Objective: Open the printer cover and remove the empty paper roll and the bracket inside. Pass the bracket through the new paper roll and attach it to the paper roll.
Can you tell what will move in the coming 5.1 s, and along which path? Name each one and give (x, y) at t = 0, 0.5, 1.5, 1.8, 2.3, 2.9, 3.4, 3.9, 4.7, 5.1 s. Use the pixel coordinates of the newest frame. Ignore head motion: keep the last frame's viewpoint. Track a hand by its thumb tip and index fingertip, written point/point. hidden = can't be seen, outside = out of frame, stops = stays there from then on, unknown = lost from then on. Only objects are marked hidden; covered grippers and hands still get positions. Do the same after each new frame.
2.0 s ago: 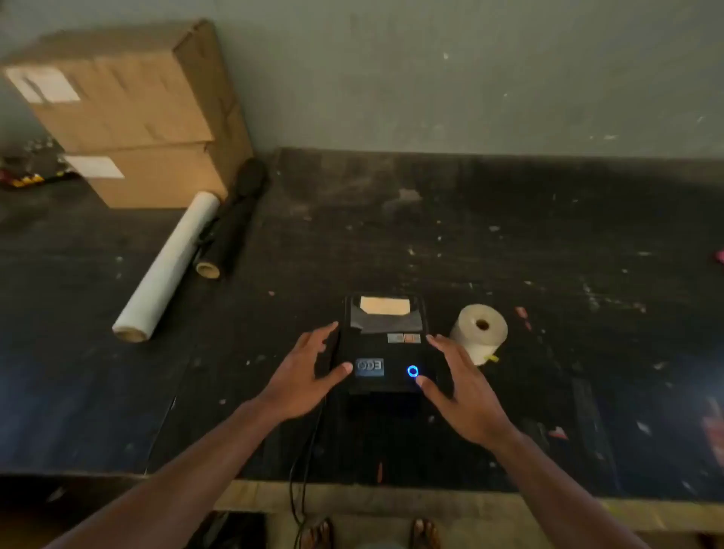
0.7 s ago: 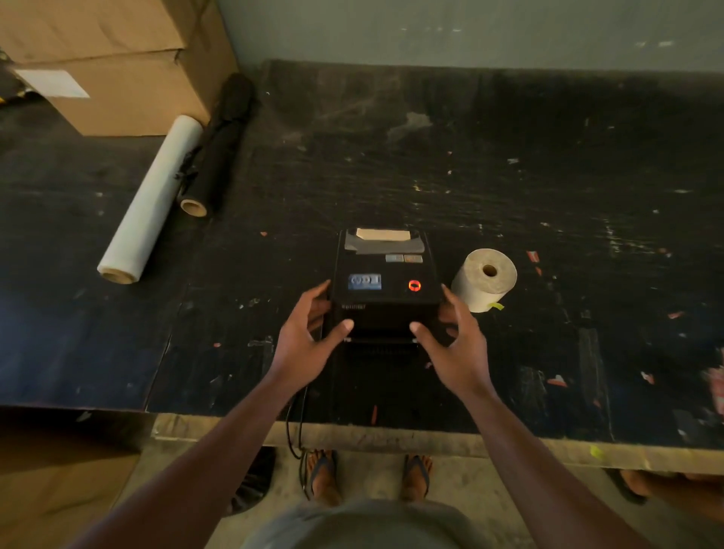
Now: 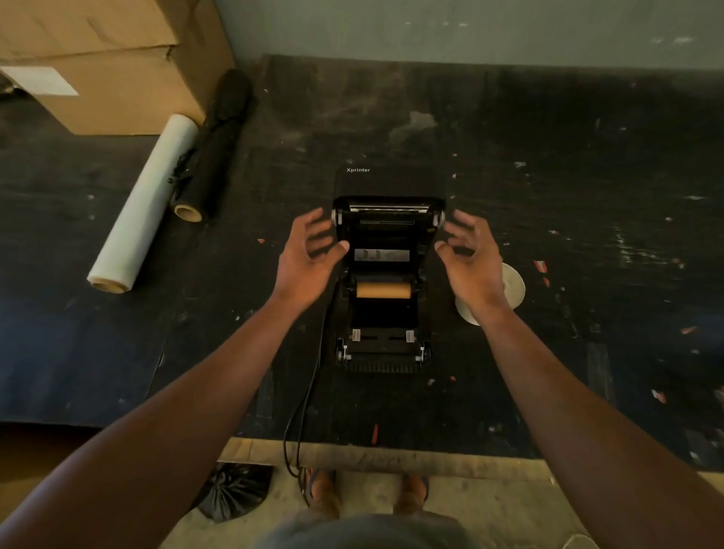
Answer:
empty brown cardboard core: (384, 290) (383, 289) (471, 382) (500, 383) (582, 424) (563, 421) (522, 390) hidden hidden (512, 385)
white label paper roll: (501, 292) (501, 292) (501, 292) (501, 292) (501, 292) (502, 292) (492, 293) (495, 304) (429, 340) (394, 344)
black roll spindle bracket: (384, 290) (383, 289) (458, 377) (483, 376) (481, 354) (470, 369) (470, 369) (470, 369) (470, 369) (477, 371)
black bracket end plate: (415, 290) (415, 289) (530, 370) hidden hidden hidden hidden hidden hidden hidden
small yellow tape piece: (505, 321) (505, 321) (505, 321) (505, 321) (505, 321) (504, 317) (503, 314) hidden hidden (511, 388)
left hand: (344, 245)/(321, 213) (352, 296)/(352, 280) (437, 371)/(430, 359) (467, 366)/(458, 357) (479, 341)/(470, 330) (514, 324)/(498, 288) (506, 305)/(484, 283) (507, 297)/(476, 294) (415, 340)/(405, 342) (368, 347)/(369, 337)
right hand: (437, 245)/(457, 215) (414, 298)/(414, 282) (527, 380)/(534, 363) (528, 366)/(527, 359) (599, 441)/(589, 426) (578, 436)/(574, 424) (523, 402)/(534, 389) (517, 321)/(523, 311) (498, 363)/(503, 342) (473, 342)/(457, 335)

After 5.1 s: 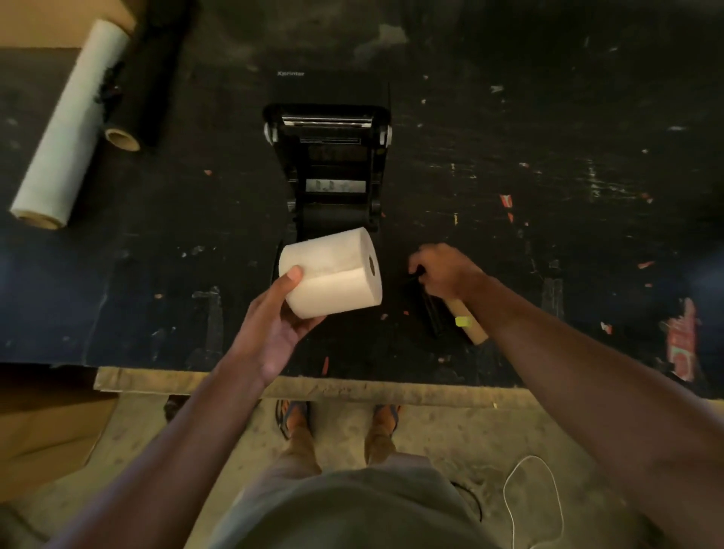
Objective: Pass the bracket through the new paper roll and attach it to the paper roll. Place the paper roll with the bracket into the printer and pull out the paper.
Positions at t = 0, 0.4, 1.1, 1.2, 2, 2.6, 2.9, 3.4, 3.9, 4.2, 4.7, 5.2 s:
white label paper roll: (330, 273) (334, 264) (384, 267) (396, 271) (524, 264) (576, 306) (580, 320) (565, 310) (456, 272) (364, 264) (302, 227) (333, 217)
black roll spindle bracket: (430, 306) (447, 239) (446, 269) (436, 275) (519, 263) (567, 305) (571, 319) (557, 309) (455, 272) (368, 263) (305, 225) (333, 219)
black bracket end plate: hidden hidden hidden hidden hidden (484, 289) (486, 293) (503, 267) (412, 261) (318, 269) (305, 240) (295, 217)
left hand: (297, 274)/(305, 266) (300, 263)/(305, 257) (362, 266)/(355, 257) (373, 268)/(366, 261) (483, 235)/(470, 235) (483, 293)/(486, 277) (488, 302)/(495, 282) (504, 249)/(512, 252) (408, 266)/(414, 244) (328, 276)/(335, 264) (278, 250)/(271, 231) (309, 231)/(295, 208)
right hand: (425, 277)/(410, 270) (484, 241)/(491, 228) (474, 270)/(477, 256) (465, 278)/(461, 262) (568, 270)/(557, 275) (619, 317)/(606, 320) (618, 331)/(612, 341) (608, 317)/(598, 325) (495, 267)/(489, 276) (384, 260)/(411, 251) (319, 226)/(347, 205) (350, 228)/(370, 209)

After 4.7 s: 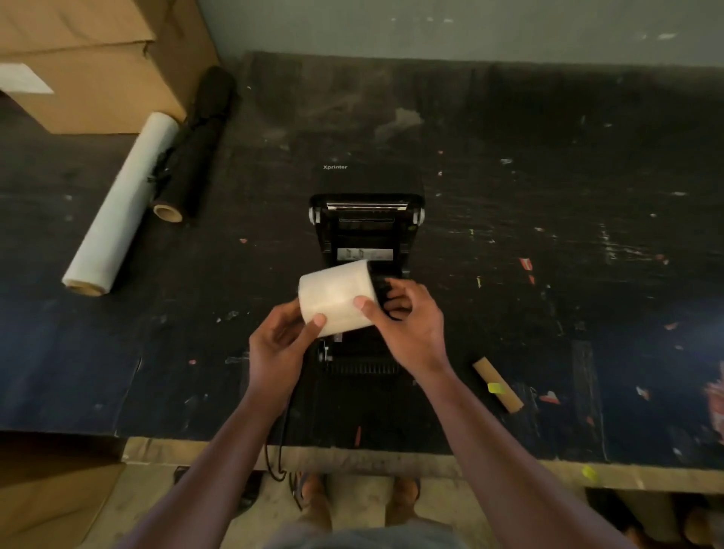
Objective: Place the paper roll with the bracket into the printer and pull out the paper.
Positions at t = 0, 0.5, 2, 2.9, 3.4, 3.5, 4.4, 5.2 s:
white label paper roll: (338, 298) (363, 284) (359, 283) (357, 283) (360, 288) stops
black roll spindle bracket: (342, 297) (362, 285) (359, 285) (356, 285) (360, 288) (361, 289) hidden hidden
black bracket end plate: (342, 311) (330, 286) (328, 286) (323, 284) (330, 289) (329, 288) hidden hidden
left hand: (317, 322)/(310, 303) (344, 301)/(329, 278) (340, 297)/(324, 276) (336, 304)/(322, 280) (342, 305)/(327, 283) (343, 304)/(328, 284) (339, 315)/(334, 312) (339, 329)/(321, 311)
right hand: (359, 301)/(382, 278) (382, 296)/(399, 277) (377, 294)/(394, 276) (377, 296)/(392, 274) (381, 300)/(395, 280) (382, 300)/(395, 282) (385, 317)/(388, 314) (382, 321)/(385, 320)

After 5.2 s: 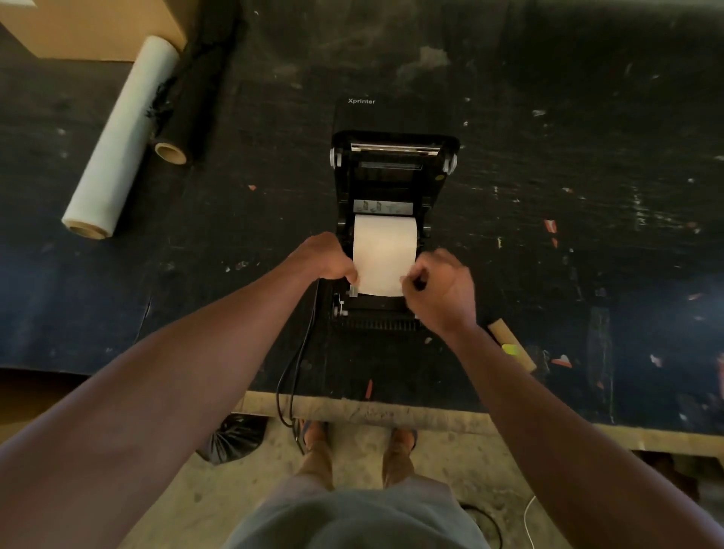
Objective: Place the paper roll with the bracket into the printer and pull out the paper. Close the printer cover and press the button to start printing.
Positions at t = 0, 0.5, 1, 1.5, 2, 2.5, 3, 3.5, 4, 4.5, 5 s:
black label printer cover: (394, 146) (394, 146) (394, 146) (394, 146) (394, 146) (394, 146) (395, 155) (386, 258) stops
left hand: (357, 285)/(338, 266) (367, 296)/(361, 290) (372, 326)/(377, 300) (367, 319)/(373, 307) (368, 339)/(373, 328) (348, 287)/(352, 278) (350, 138)/(338, 125) (336, 304)/(325, 276) (335, 315)/(323, 287) stops
right hand: (405, 279)/(408, 278) (380, 320)/(382, 297) (387, 329)/(382, 311) (393, 319)/(389, 313) (395, 346)/(392, 337) (419, 280)/(418, 270) (452, 124)/(454, 131) (433, 313)/(447, 287) (430, 321)/(447, 296) stops

